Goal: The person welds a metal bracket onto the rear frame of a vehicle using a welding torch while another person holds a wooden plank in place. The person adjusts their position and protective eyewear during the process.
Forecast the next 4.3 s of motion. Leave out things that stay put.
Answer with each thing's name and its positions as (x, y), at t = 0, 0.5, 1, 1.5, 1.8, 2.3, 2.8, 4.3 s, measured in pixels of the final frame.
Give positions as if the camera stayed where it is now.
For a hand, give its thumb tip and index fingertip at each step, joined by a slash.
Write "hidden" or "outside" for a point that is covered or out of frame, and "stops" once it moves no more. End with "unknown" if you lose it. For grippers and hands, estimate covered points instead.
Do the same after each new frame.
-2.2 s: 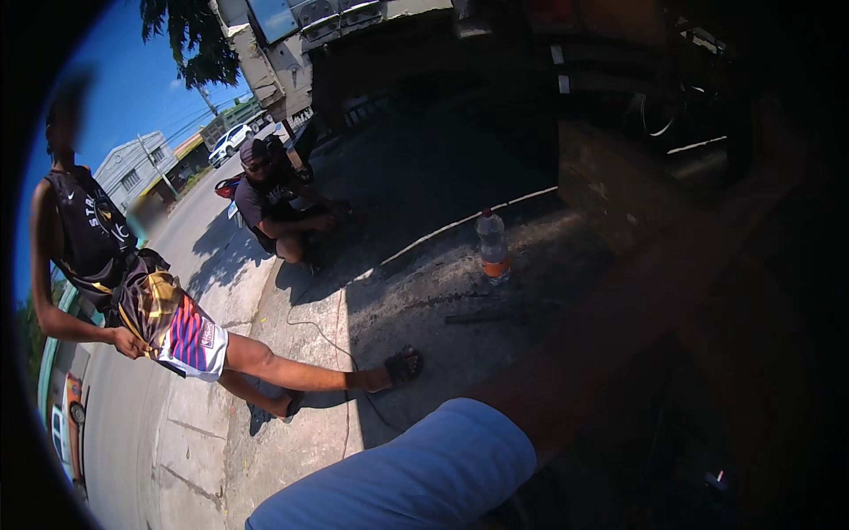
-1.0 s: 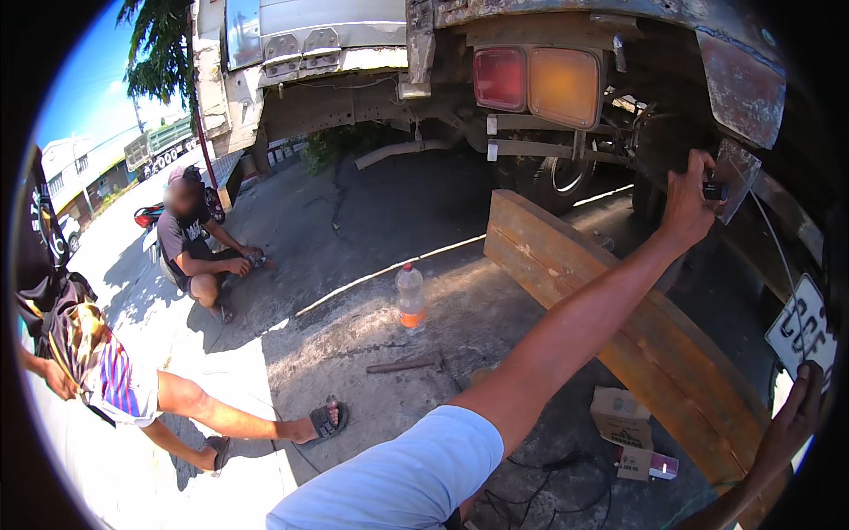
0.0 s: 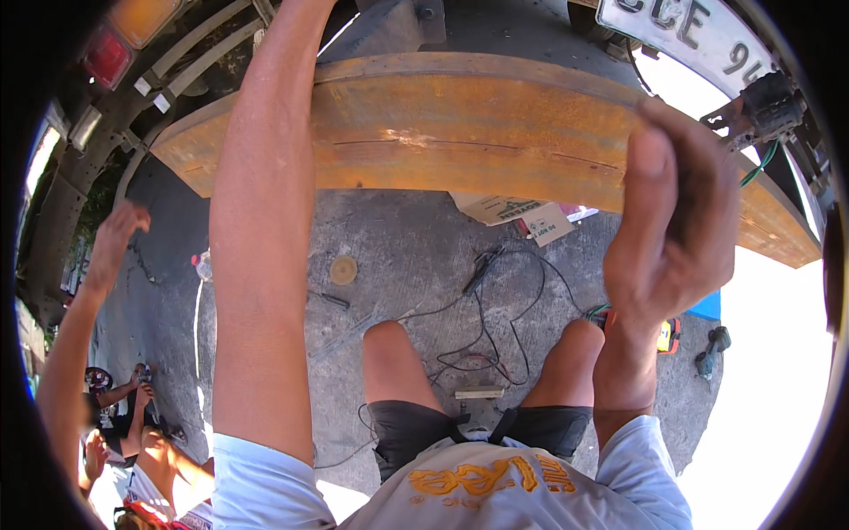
black welding electrode holder: (478, 274) (479, 275) (484, 262) (491, 245) (511, 254) (504, 305) (501, 325) (537, 61)
left hand: outside outside (182, 130)/(191, 112) (259, 2)/outside outside outside outside outside
right hand: (598, 144)/(614, 120) (450, 298)/(465, 285) (469, 276)/(479, 264) (482, 275)/(480, 267) (489, 278)/(494, 275) (499, 319)/(500, 314) (504, 347)/(505, 303) (494, 121)/(568, 93)

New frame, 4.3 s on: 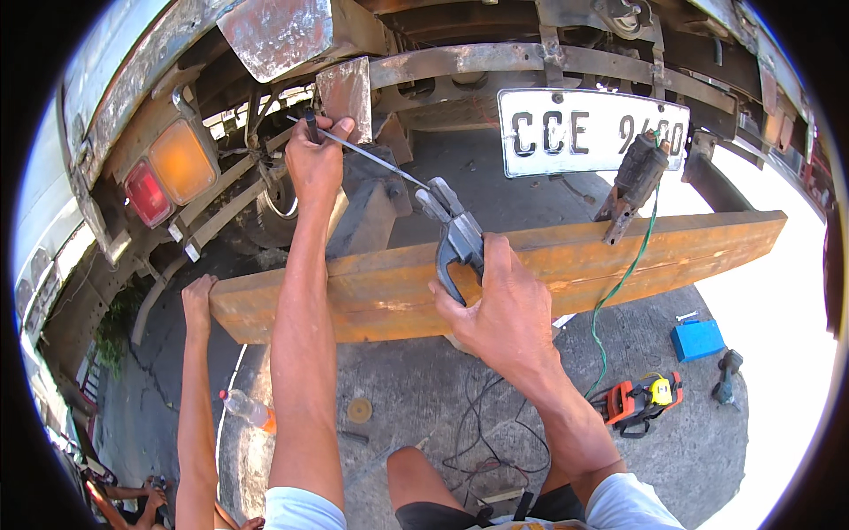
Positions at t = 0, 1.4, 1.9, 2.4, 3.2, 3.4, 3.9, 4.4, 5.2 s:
black welding electrode holder: (460, 238) (489, 241) (621, 330) (617, 248) (566, 288) (618, 345) (611, 160) (465, 34) (460, 40)
thin grey welding rod: (363, 154) (374, 138) (525, 143) (526, 72) (510, 156) (552, 178) (516, 44) outside hidden
small black marker-like tool: (312, 126) (316, 127) (308, 133) (303, 135) (300, 139) (302, 139) (305, 135) (312, 131) (331, 121)
left hand: (347, 121)/(329, 129) (353, 121)/(279, 106) (348, 121)/(313, 121) (342, 123)/(321, 130) (339, 124)/(319, 131) (339, 126)/(324, 137) (342, 122)/(329, 132) (350, 121)/(330, 132) (361, 116)/(327, 124)
right hand: (441, 288)/(484, 254) (449, 313)/(497, 253) (588, 397)/(598, 319) (617, 305)/(632, 229) (554, 319)/(586, 266) (593, 381)/(633, 307) (594, 174)/(620, 130) (434, 81)/(502, 27) (414, 40)/(459, 37)

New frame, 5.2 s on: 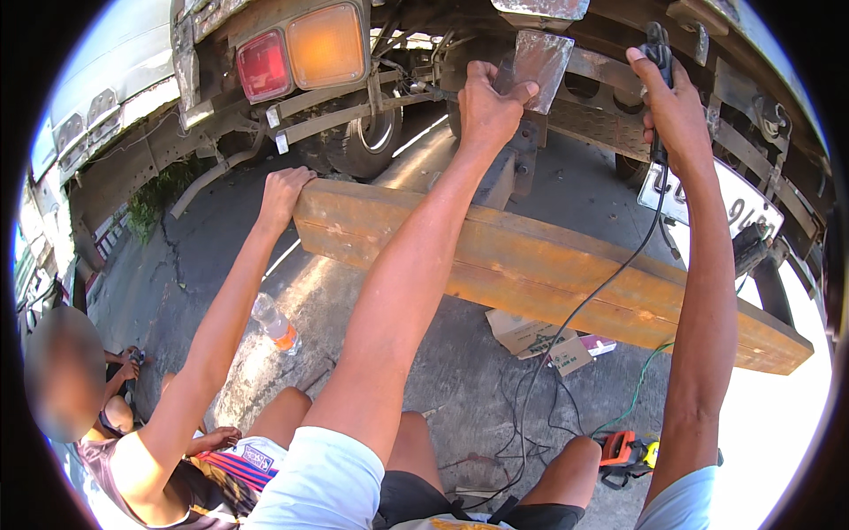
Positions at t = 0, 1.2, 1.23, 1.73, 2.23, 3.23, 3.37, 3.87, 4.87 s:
black welding electrode holder: (657, 73) (667, 143) (666, 144) (660, 138) (667, 143) (802, 208) (800, 200) (797, 213) (785, 208)
small black marker-like tool: (503, 77) (487, 70) (487, 70) (487, 69) (487, 71) (490, 79) stops
right hand: (629, 54)/(649, 67) (642, 52)/(661, 70) (641, 52)/(666, 69) (638, 52)/(650, 66) (646, 56)/(656, 73) (776, 269)/(809, 179) (776, 273)/(812, 183) (771, 273)/(809, 188) (751, 272)/(796, 175)

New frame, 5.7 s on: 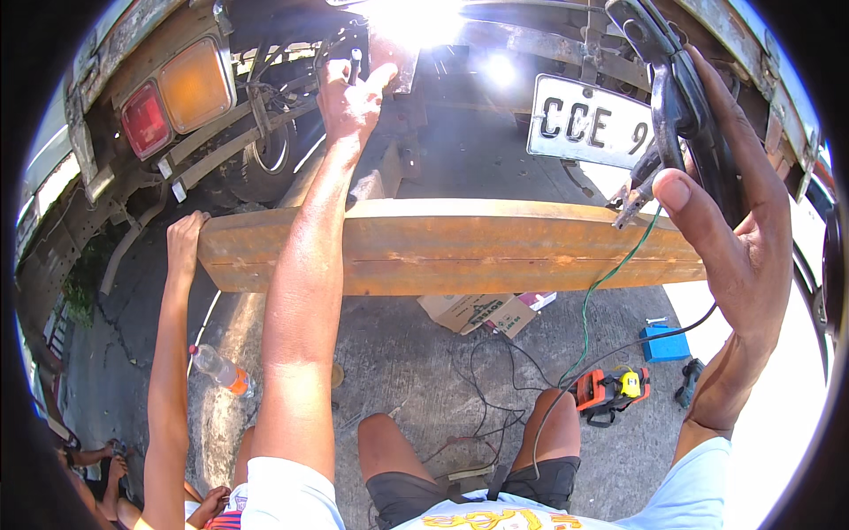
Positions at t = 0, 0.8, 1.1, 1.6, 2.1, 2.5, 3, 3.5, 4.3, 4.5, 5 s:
black welding electrode holder: (679, 106) (689, 107) (681, 107) (679, 106) (678, 107) (677, 107) (692, 105) (704, 157) (674, 285) (671, 298) (648, 341)
thin grey welding rod: hidden (520, 3) (516, 3) (515, 3) (514, 5) (514, 5) (559, 15) (596, 27) (597, 101) (596, 114) (582, 173)
right hand: (656, 187)/(690, 74) (657, 187)/(701, 80) (651, 190)/(693, 80) (648, 189)/(693, 78) (649, 188)/(689, 75) (647, 190)/(688, 78) (659, 183)/(698, 80) (670, 220)/(718, 128) (622, 327)/(705, 251) (616, 337)/(700, 264) (597, 375)/(674, 300)

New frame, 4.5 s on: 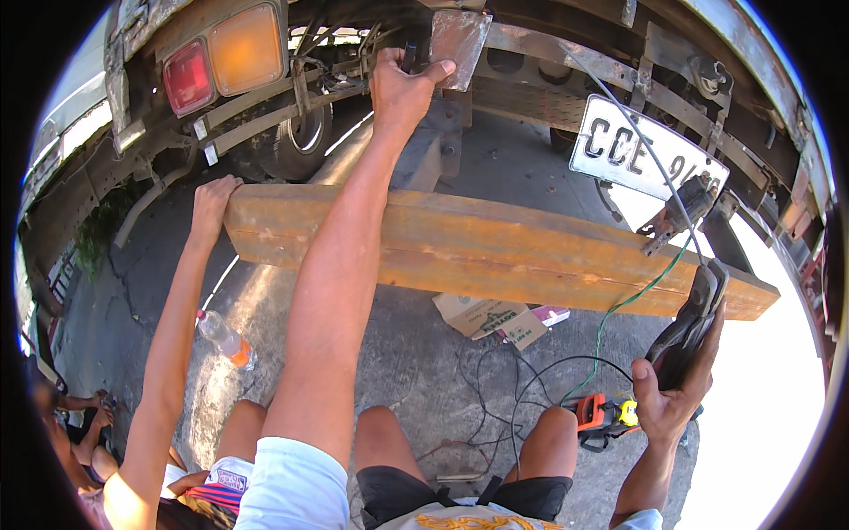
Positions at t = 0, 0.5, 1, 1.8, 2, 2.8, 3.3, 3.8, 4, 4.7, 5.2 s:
black welding electrode holder: (690, 329) (662, 368) (644, 385) (632, 373) (629, 368) (579, 320) (566, 316) (555, 312) (554, 308) stops
thin grey welding rod: (643, 142) (622, 196) (609, 221) (605, 224) (600, 222) (553, 182) (551, 187) (537, 184) (534, 180) stops
small black marker-like tool: (410, 58) (400, 46) (410, 50) (395, 56) (394, 56) (378, 61) (366, 58) (363, 58) (366, 58) (377, 55) (378, 55)
left hand: (456, 68)/(411, 57) (450, 64)/(410, 58) (453, 64)/(418, 69) (434, 65)/(414, 69) (430, 69)/(412, 75) (423, 68)/(396, 76) (410, 65)/(387, 72) (406, 63)/(386, 70) (410, 64)/(388, 71) (417, 66)/(393, 72) (417, 68)/(388, 74)
right hand: (634, 359)/(720, 300) (609, 394)/(690, 332) (593, 409)/(672, 348) (585, 402)/(657, 346) (584, 399)/(652, 344) (539, 360)/(578, 307) (537, 358)/(555, 315) (528, 356)/(548, 306) (526, 353)/(546, 302) (524, 345)/(544, 298) (522, 344)/(546, 297)

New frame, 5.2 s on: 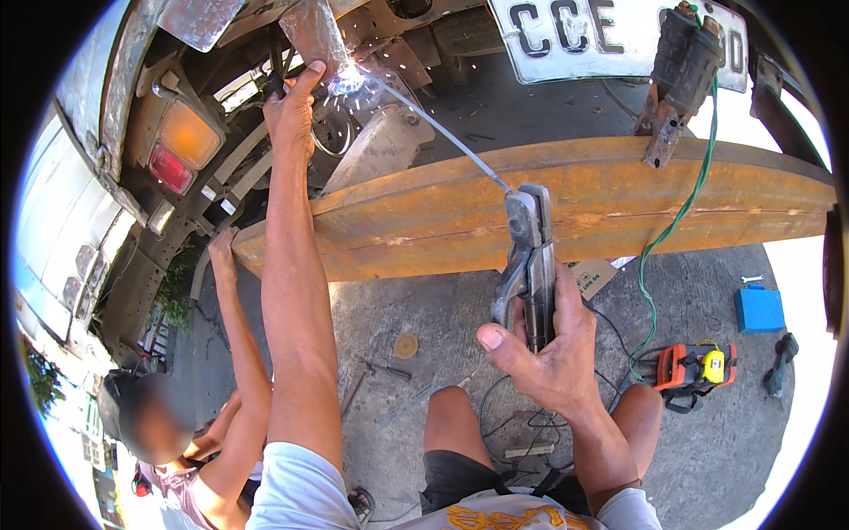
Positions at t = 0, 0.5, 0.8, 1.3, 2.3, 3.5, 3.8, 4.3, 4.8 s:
black welding electrode holder: (531, 268) (548, 268) (548, 266) (530, 268) (523, 265) (528, 265) (527, 265) (524, 265) (550, 263)
thin grey welding rod: (436, 125) (453, 107) (455, 110) (437, 121) (433, 128) (431, 118) (429, 119) (426, 119) (442, 109)
right hand: (476, 334)/(528, 258) (484, 333)/(537, 259) (488, 333)/(542, 258) (475, 334)/(533, 256) (468, 332)/(530, 251) (471, 332)/(533, 252) (469, 332)/(531, 252) (467, 330)/(528, 253) (534, 291)/(531, 246)

